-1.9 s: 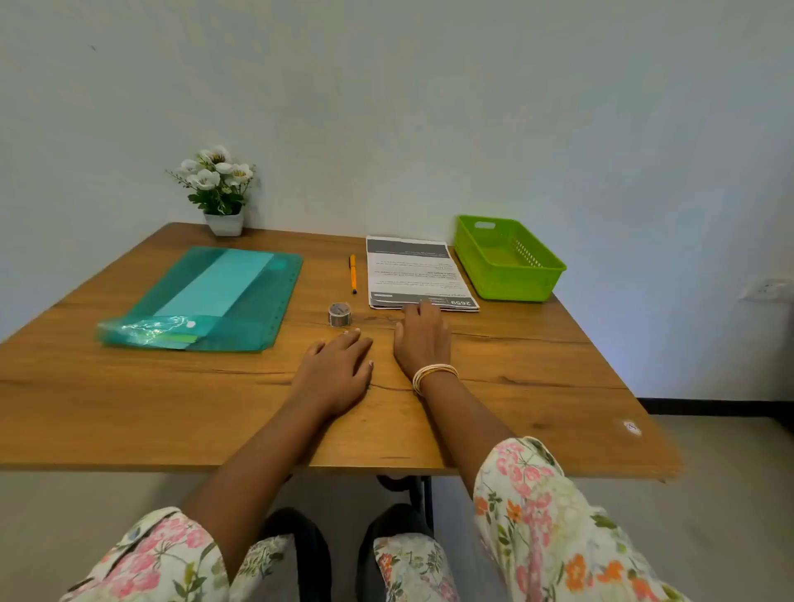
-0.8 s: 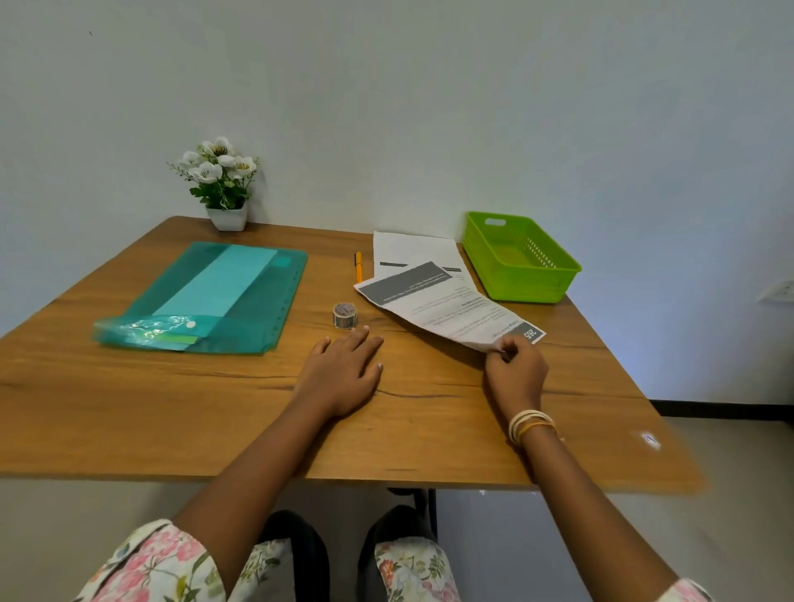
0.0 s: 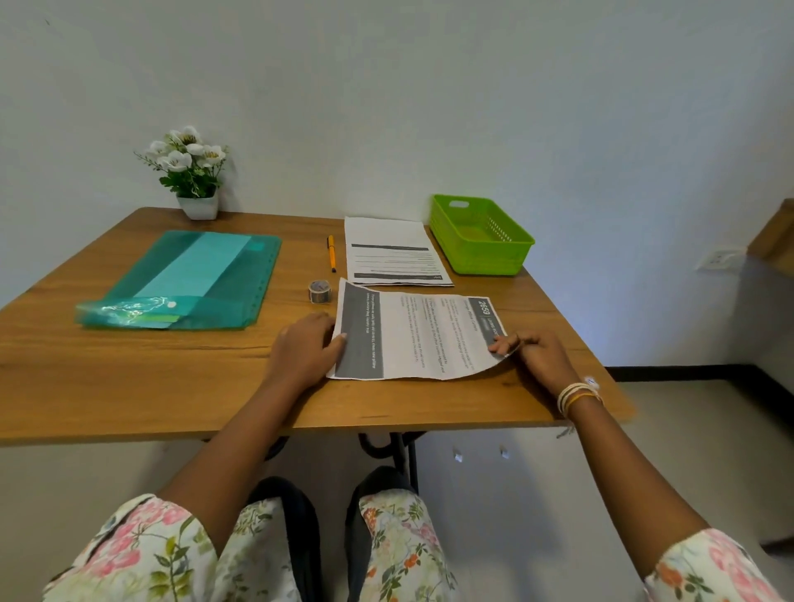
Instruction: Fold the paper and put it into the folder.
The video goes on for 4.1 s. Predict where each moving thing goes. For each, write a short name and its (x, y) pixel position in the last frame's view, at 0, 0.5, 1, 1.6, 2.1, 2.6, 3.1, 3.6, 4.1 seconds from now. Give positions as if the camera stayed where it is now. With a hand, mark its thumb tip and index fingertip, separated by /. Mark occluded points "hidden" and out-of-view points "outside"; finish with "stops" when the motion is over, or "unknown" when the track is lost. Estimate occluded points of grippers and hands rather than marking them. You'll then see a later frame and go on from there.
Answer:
printed paper sheet: (419, 334) (422, 335) (424, 334) (431, 326) (433, 323) (435, 324) (434, 324) (441, 322) (441, 334)
left hand: (346, 331)/(338, 320) (339, 335)/(325, 348) (334, 314)/(342, 339) (379, 333)/(381, 327) (379, 317)/(381, 302) (358, 311)/(366, 304) (363, 320)/(368, 314) (378, 307)/(370, 290) (430, 349)/(430, 325)
right hand: (515, 356)/(498, 356) (396, 344)/(399, 324) (422, 345)/(425, 323) (428, 334)/(424, 325) (418, 345)/(416, 334) (418, 346)/(415, 336) (418, 346)/(415, 337) (416, 332)/(411, 322) (452, 335)/(443, 328)

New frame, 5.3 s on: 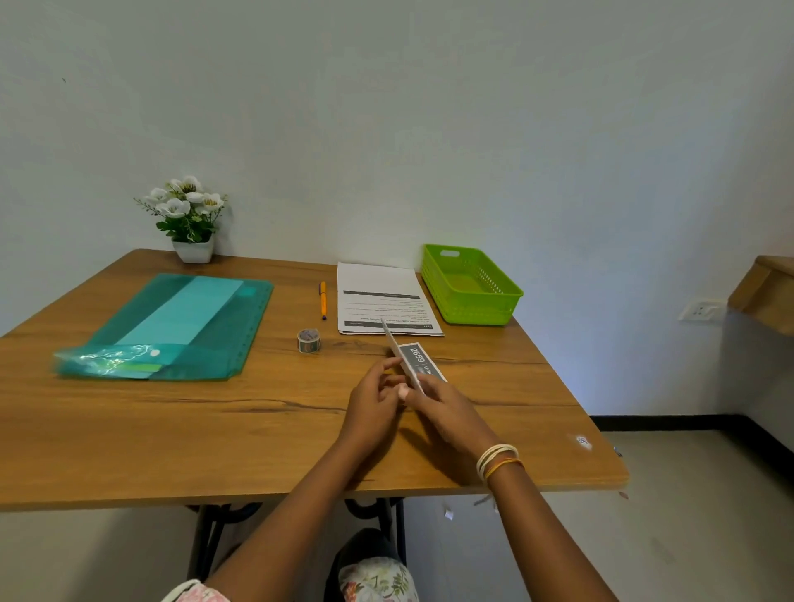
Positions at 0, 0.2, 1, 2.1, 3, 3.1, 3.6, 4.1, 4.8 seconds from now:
printed paper sheet: (416, 370) (421, 381) (431, 391) (440, 393) (444, 369) stops
teal plastic folder: (177, 324) (177, 324) (177, 324) (177, 324) (177, 324) (177, 324) (177, 324) (177, 324) (217, 328)
white envelope: (181, 317) (181, 317) (181, 317) (181, 317) (181, 317) (181, 317) (181, 317) (181, 317) (216, 324)
left hand: (399, 383)/(402, 356) (402, 385)/(402, 359) (418, 401)/(420, 378) (395, 389)/(393, 360) (399, 387)/(388, 357) (397, 390)/(388, 361) (268, 402)/(274, 379) (207, 384)/(191, 360) (185, 372)/(199, 348)
right hand: (397, 393)/(398, 380) (438, 399)/(424, 372) (452, 390)/(451, 368) (476, 402)/(490, 379) (430, 387)/(442, 362) (428, 388)/(436, 359) (312, 396)/(299, 376) (237, 361)/(227, 350) (232, 370)/(249, 358)

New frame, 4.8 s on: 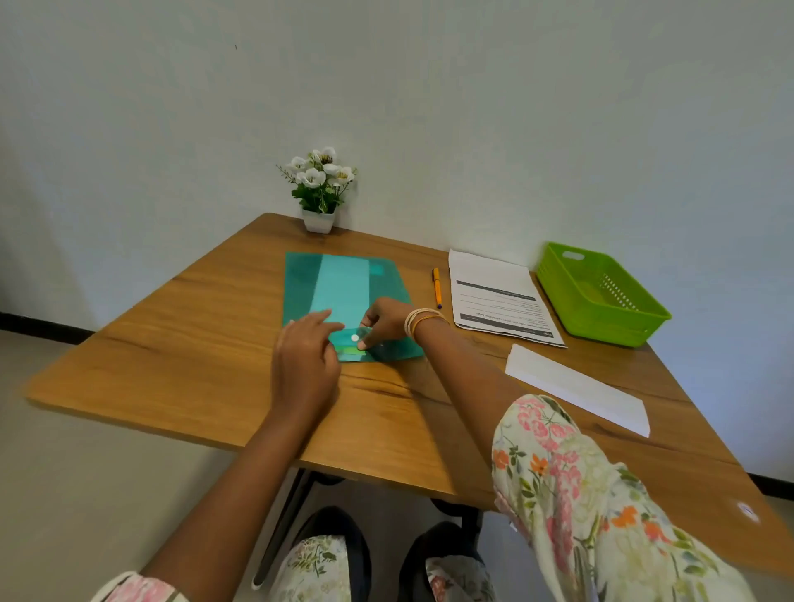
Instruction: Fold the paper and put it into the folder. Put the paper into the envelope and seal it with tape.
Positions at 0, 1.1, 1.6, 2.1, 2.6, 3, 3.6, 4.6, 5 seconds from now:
teal plastic folder: (344, 302) (346, 315) (344, 308) (348, 311) (349, 309) (351, 310) (361, 308) (342, 303) (336, 297)
white envelope: (341, 297) (340, 303) (339, 299) (341, 301) (339, 301) (344, 304) (437, 339) (489, 343) (450, 357)
left hand: (324, 342)/(338, 322) (315, 368)/(331, 324) (306, 331)/(311, 318) (312, 334)/(318, 321) (312, 334)/(319, 321) (318, 335)/(321, 322) (330, 328)/(333, 351) (332, 308)/(318, 322) (438, 359)/(420, 326)
right hand: (358, 346)/(370, 336) (403, 355)/(393, 353) (391, 345)/(390, 352) (376, 341)/(377, 347) (359, 335)/(371, 343) (365, 342)/(371, 338) (519, 337)/(509, 331) (582, 374)/(565, 365) (522, 399)/(508, 386)

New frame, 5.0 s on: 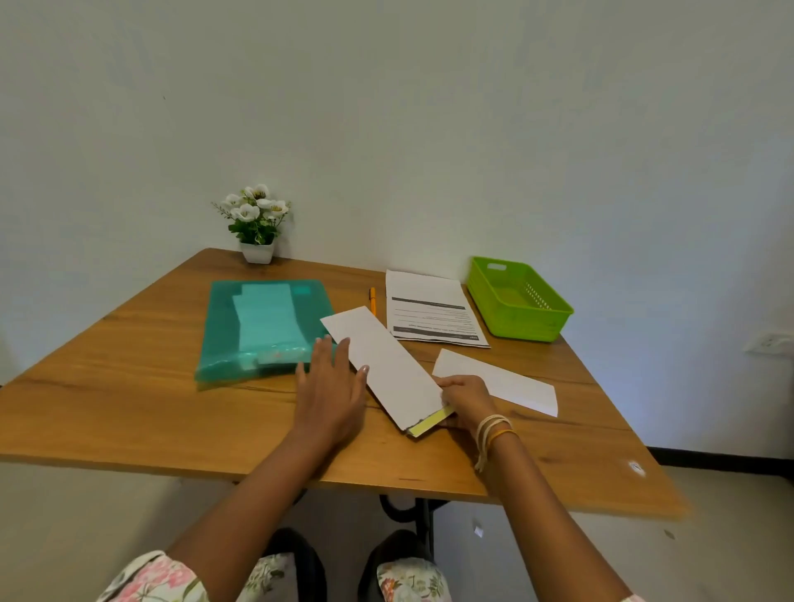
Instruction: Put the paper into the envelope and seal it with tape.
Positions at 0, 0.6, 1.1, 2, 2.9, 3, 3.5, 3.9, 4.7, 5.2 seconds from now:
printed paper sheet: (498, 381) (498, 381) (487, 376) (511, 414) (497, 441) (488, 440) (479, 431) (471, 423) (465, 389) (465, 380)
white envelope: (383, 366) (409, 342) (428, 352) (439, 353) (426, 343) (428, 342) (434, 342) (434, 339) (445, 344) (445, 339)
left hand: (362, 365)/(345, 338) (393, 373)/(392, 351) (446, 397)/(440, 372) (437, 393)/(449, 374) (438, 378)/(439, 372) (436, 380)/(440, 373) (444, 378)/(444, 373) (441, 371)/(441, 365) (451, 376)/(451, 370) (445, 372)/(449, 363)
right hand: (443, 395)/(432, 385) (446, 377)/(442, 363) (495, 373)/(492, 372) (483, 401)/(527, 391) (483, 412)/(486, 409) (475, 412)/(476, 411) (463, 390)/(482, 400) (471, 406)/(479, 419) (470, 379)/(489, 378) (474, 393)/(483, 376)

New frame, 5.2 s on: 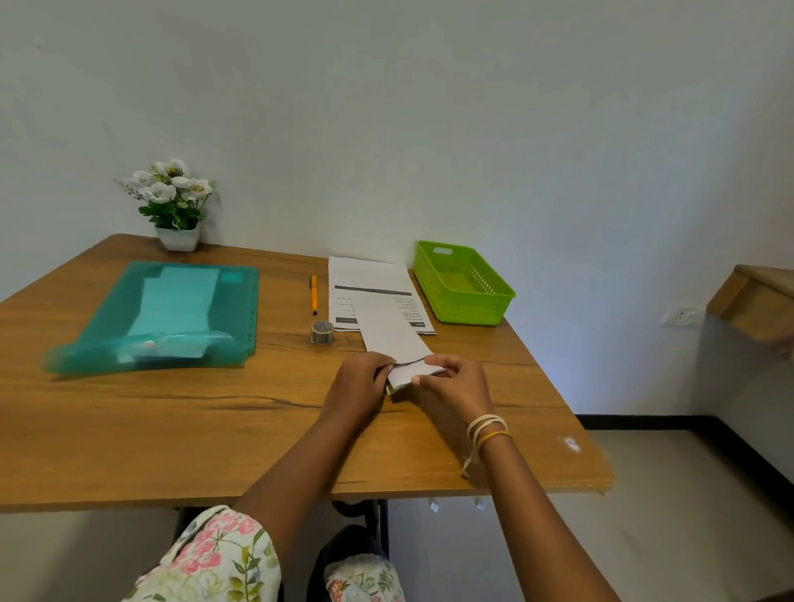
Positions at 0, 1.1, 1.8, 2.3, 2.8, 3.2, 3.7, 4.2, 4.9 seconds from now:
white envelope: (388, 329) (391, 336) (390, 340) (387, 343) (388, 343) (390, 338) (384, 310) (397, 364) (377, 372)
left hand: (389, 363)/(393, 354) (396, 371)/(397, 366) (393, 382)/(402, 374) (394, 398)/(401, 371) (400, 400)/(402, 371) (397, 396)/(395, 368) (360, 355)/(368, 335) (328, 367)/(336, 361) (298, 359)/(301, 359)
right hand: (418, 384)/(427, 366) (424, 387)/(423, 375) (422, 381)/(418, 373) (413, 398)/(414, 375) (426, 377)/(429, 388) (419, 376)/(432, 379) (404, 336)/(400, 350) (462, 352)/(475, 340) (420, 379)/(435, 366)

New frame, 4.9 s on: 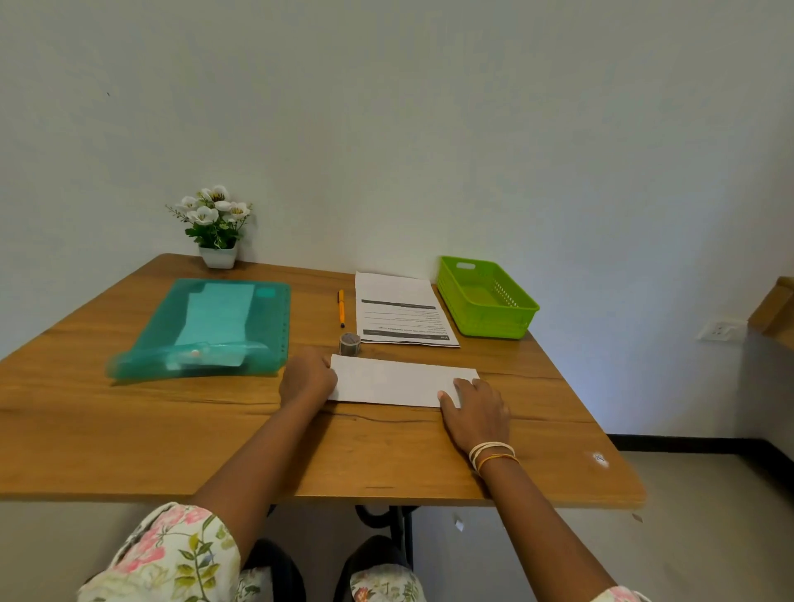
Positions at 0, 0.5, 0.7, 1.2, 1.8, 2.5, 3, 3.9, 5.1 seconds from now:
small tape roll: (350, 344) (350, 343) (353, 342) (428, 365) (426, 373) (373, 345) (376, 334) (358, 340) (358, 340)
piece of clear tape: hidden hidden hidden hidden hidden (437, 378) (439, 376) (470, 375) (475, 373)
left hand: (327, 369)/(330, 370) (352, 354)/(346, 334) (354, 350)/(352, 339) (419, 369)/(422, 366) (420, 375)/(424, 374) (372, 347)/(373, 345) (383, 349)/(385, 340) (424, 392)/(465, 368) (423, 391)/(461, 365)
right hand: (444, 390)/(459, 378) (428, 378)/(434, 378) (430, 378)/(433, 386) (439, 373)/(438, 358) (440, 373)/(440, 376) (442, 376)/(445, 377) (444, 373)/(444, 372) (466, 379)/(472, 377) (474, 368)/(477, 368)

